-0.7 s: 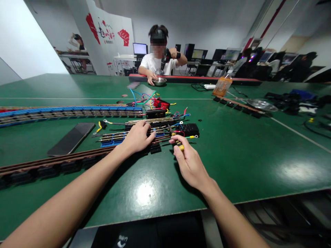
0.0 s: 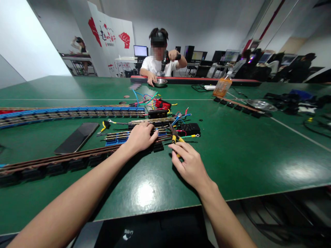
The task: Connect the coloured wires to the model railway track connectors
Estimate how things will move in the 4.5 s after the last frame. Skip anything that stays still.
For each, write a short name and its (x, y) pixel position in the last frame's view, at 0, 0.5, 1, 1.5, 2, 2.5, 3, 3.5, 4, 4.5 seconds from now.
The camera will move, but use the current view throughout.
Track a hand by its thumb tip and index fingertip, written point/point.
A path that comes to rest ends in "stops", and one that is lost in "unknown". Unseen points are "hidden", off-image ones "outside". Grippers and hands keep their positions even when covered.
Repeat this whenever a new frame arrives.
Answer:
yellow-handled pliers: (176, 138) (180, 138) (198, 140) (194, 149) (191, 150) (191, 149) stops
left hand: (158, 130)/(153, 130) (158, 130)/(153, 131) (156, 128)/(152, 131) (157, 127)/(152, 131) (159, 130)/(154, 130) (93, 129)/(83, 123) (75, 147)/(72, 143) (71, 145)/(64, 136) unknown
right hand: (175, 153)/(168, 147) (183, 140)/(179, 137) (203, 144)/(201, 135) (197, 153)/(195, 145) (192, 158)/(187, 153) (192, 157)/(189, 151) (203, 150)/(195, 147) (205, 147)/(197, 146) (209, 146)/(201, 145) (195, 152)/(194, 148)

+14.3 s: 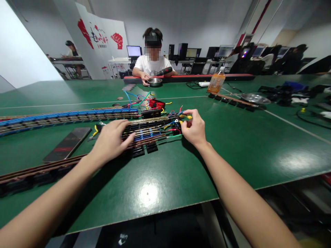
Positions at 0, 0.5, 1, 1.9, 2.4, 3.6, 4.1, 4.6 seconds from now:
yellow-handled pliers: (185, 119) (185, 118) (187, 117) (188, 114) (178, 122) (188, 114) (189, 111) (189, 142)
left hand: (134, 132)/(130, 122) (152, 129)/(145, 120) stops
right hand: (186, 123)/(184, 115) (188, 122)/(189, 114) (188, 119)/(189, 111) (183, 115)/(181, 110) (178, 122)/(172, 118) (194, 107)/(191, 107) (188, 112)/(190, 103) (194, 146)/(194, 133)

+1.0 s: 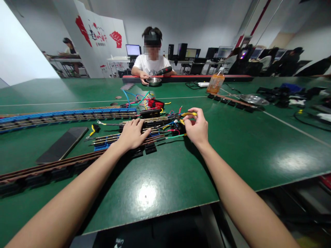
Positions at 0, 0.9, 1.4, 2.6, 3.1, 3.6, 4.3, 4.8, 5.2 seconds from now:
yellow-handled pliers: (186, 118) (187, 115) (178, 123) (188, 115) (189, 112) (189, 144) (177, 148) (177, 150) (182, 151)
left hand: (150, 129)/(143, 120) (150, 130)/(144, 120) (149, 129)/(143, 120) (149, 129)/(143, 120) (149, 130)/(144, 121) (150, 129)/(144, 120) (149, 129)/(147, 125) (147, 128)/(146, 130) (146, 127)/(142, 127)
right hand: (187, 120)/(189, 112) (182, 115)/(180, 110) (178, 123)/(172, 119) (194, 108)/(191, 107) (188, 113)/(190, 104) (194, 148)/(194, 135) (182, 163)/(174, 155) (183, 163)/(173, 157) (183, 161)/(181, 150)

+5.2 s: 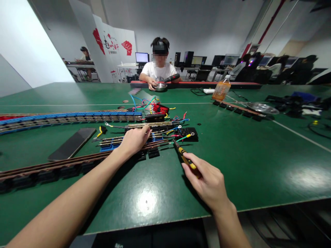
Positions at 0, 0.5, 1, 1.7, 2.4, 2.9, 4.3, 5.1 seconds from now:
yellow-handled pliers: (185, 157) (187, 153) (187, 151) (179, 134) (167, 141) (170, 145) (188, 122) (188, 124)
right hand: (186, 167)/(184, 156) (185, 165)/(193, 150) (190, 165)/(197, 148) (184, 139)/(183, 125) (168, 154)/(161, 149) (169, 152)/(163, 147) (193, 120)/(194, 114) (192, 124)/(192, 117)

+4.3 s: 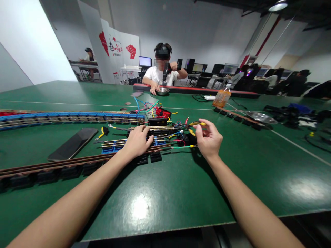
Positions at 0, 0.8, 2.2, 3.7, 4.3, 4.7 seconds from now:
yellow-handled pliers: (192, 127) (191, 129) (188, 137) (194, 130) stops
right hand: (197, 126)/(199, 119) (196, 130)/(196, 123) (190, 142)/(179, 131) (198, 134)/(199, 127) (202, 130)/(205, 126) (201, 130)/(203, 124)

